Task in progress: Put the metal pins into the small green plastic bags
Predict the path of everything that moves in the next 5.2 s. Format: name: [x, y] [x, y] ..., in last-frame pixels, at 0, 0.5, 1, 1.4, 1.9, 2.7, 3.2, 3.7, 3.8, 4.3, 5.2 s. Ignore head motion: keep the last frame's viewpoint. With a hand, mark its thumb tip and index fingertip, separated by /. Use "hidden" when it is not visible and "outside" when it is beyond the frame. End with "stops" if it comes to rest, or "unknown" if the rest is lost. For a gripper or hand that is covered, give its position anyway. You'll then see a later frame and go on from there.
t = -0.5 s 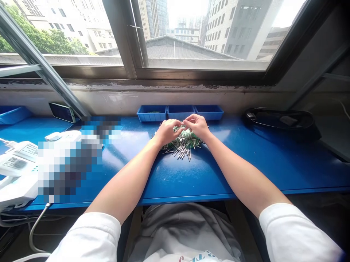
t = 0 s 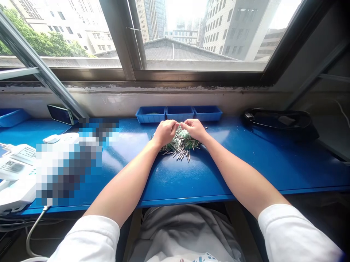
small green plastic bag: hidden hidden hidden hidden hidden hidden [176, 126] [177, 126] [178, 126] [169, 113] hidden
metal pin: [179, 124] [180, 123] [203, 109] hidden hidden hidden hidden hidden hidden hidden hidden
left hand: [178, 125]/[179, 127] [177, 123]/[177, 128] [174, 125]/[174, 122] [174, 126]/[175, 124] [177, 131]/[177, 129] [177, 132]/[177, 130] [176, 130]/[179, 125] [176, 126]/[176, 125] [176, 125]/[176, 124] [168, 119]/[171, 118] [170, 124]/[165, 114]
right hand: [179, 123]/[183, 129] [182, 123]/[182, 125] [197, 121]/[200, 111] [194, 121]/[199, 110] [185, 130]/[186, 128] [179, 134]/[177, 132] [181, 121]/[178, 123] [181, 128]/[181, 127] [180, 126]/[182, 125] [185, 120]/[186, 118] [185, 125]/[184, 126]

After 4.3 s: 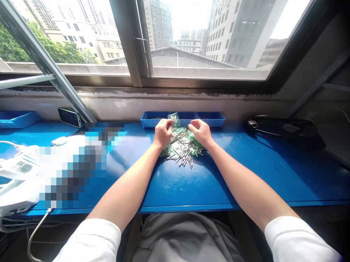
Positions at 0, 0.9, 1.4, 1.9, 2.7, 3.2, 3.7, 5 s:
small green plastic bag: hidden hidden hidden [185, 134] [185, 124] [166, 114] [151, 117] hidden
left hand: [172, 124]/[175, 123] [174, 129]/[170, 119] [177, 128]/[174, 123] [182, 132]/[180, 129] [184, 129]/[183, 121] [172, 124]/[167, 112] [168, 125]/[160, 111] [179, 135]/[177, 130]
right hand: [189, 125]/[190, 124] [189, 130]/[188, 131] [190, 137]/[192, 132] [188, 131]/[189, 133] [186, 128]/[187, 125] [191, 126]/[192, 124] [188, 130]/[188, 129] [185, 138]/[184, 136]

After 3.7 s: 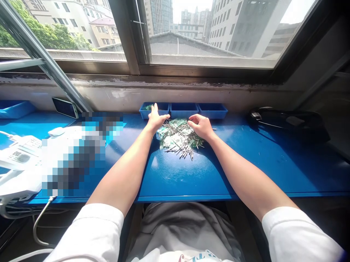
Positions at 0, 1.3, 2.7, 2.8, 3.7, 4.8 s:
left hand: [168, 116]/[159, 102] [179, 127]/[177, 122] [182, 127]/[184, 121] [183, 126]/[186, 124] [182, 124]/[183, 124] [181, 127]/[175, 119]
right hand: [189, 122]/[189, 120] [185, 130]/[185, 128] [187, 126]/[184, 116] [186, 126]/[184, 116] [187, 118]/[187, 122] [198, 120]/[206, 109]

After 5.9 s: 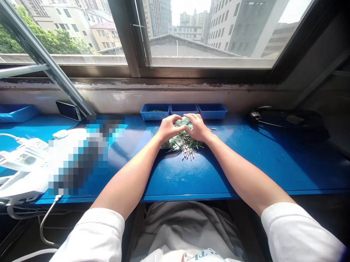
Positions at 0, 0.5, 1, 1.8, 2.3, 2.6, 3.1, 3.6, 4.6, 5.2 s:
small green plastic bag: [184, 122] [185, 120] [186, 119] [185, 118] [160, 105] [155, 112] [153, 109] stops
left hand: [185, 127]/[183, 120] [182, 120]/[183, 119] [184, 124]/[184, 118] [183, 123]/[181, 119] [160, 111]/[158, 106] [161, 111]/[154, 105] [166, 117]/[165, 112] [180, 128]/[181, 127] [182, 125]/[183, 126] [183, 124]/[184, 125]
right hand: [185, 127]/[183, 116] [184, 123]/[186, 118] [187, 119]/[190, 118] [188, 120]/[188, 116] [185, 122]/[186, 120] [185, 124]/[185, 122] [189, 128]/[186, 128] [186, 130]/[182, 124] [185, 126]/[184, 125] [185, 124]/[184, 129]

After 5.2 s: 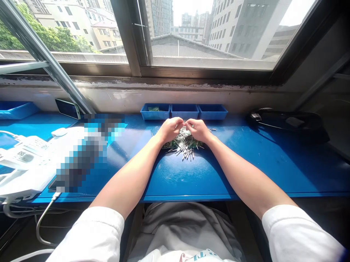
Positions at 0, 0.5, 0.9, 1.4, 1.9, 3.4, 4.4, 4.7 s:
metal pin: [184, 122] [195, 112] [204, 105] hidden hidden hidden hidden hidden
left hand: [183, 124]/[184, 125] [179, 121]/[179, 116] [171, 123]/[173, 122] [173, 125]/[174, 125] [174, 125]/[175, 125] [178, 127]/[179, 127] [177, 127]/[180, 127] [182, 130]/[182, 127]
right hand: [185, 124]/[184, 129] [194, 118]/[194, 115] [198, 119]/[201, 107] [177, 112]/[183, 107] [189, 118]/[186, 119] [183, 134]/[182, 131] [190, 126]/[189, 122] [196, 125]/[194, 123]

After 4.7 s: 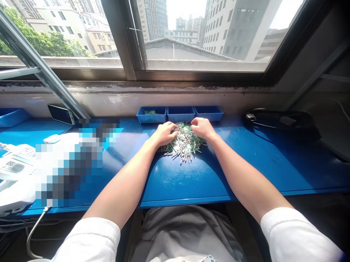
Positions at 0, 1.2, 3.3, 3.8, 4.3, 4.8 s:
small green plastic bag: [191, 126] [188, 124] [155, 115] stops
left hand: [178, 132]/[179, 129] [187, 133]/[184, 122] [165, 119]/[158, 110] [176, 129]/[177, 129] stops
right hand: [192, 127]/[191, 125] [188, 128]/[191, 123] [185, 125]/[186, 119] [186, 141]/[186, 138] [184, 150]/[186, 144] [186, 139]/[188, 141]

